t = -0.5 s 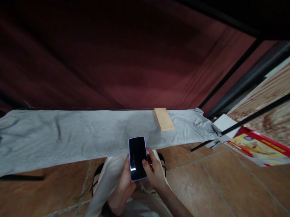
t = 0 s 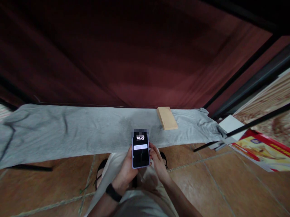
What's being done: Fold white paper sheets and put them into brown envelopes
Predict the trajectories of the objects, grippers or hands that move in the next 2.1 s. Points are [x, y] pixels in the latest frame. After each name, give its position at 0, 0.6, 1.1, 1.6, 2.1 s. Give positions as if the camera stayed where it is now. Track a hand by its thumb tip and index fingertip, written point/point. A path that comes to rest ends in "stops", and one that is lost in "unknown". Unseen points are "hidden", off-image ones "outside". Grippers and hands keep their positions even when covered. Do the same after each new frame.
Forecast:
smartphone in a purple case: [140, 149] [141, 152] [143, 154] stops
right hand: [152, 149]/[148, 144] [148, 156]/[147, 149] [151, 152]/[149, 148] [146, 153]/[148, 146] [151, 150]/[149, 147]

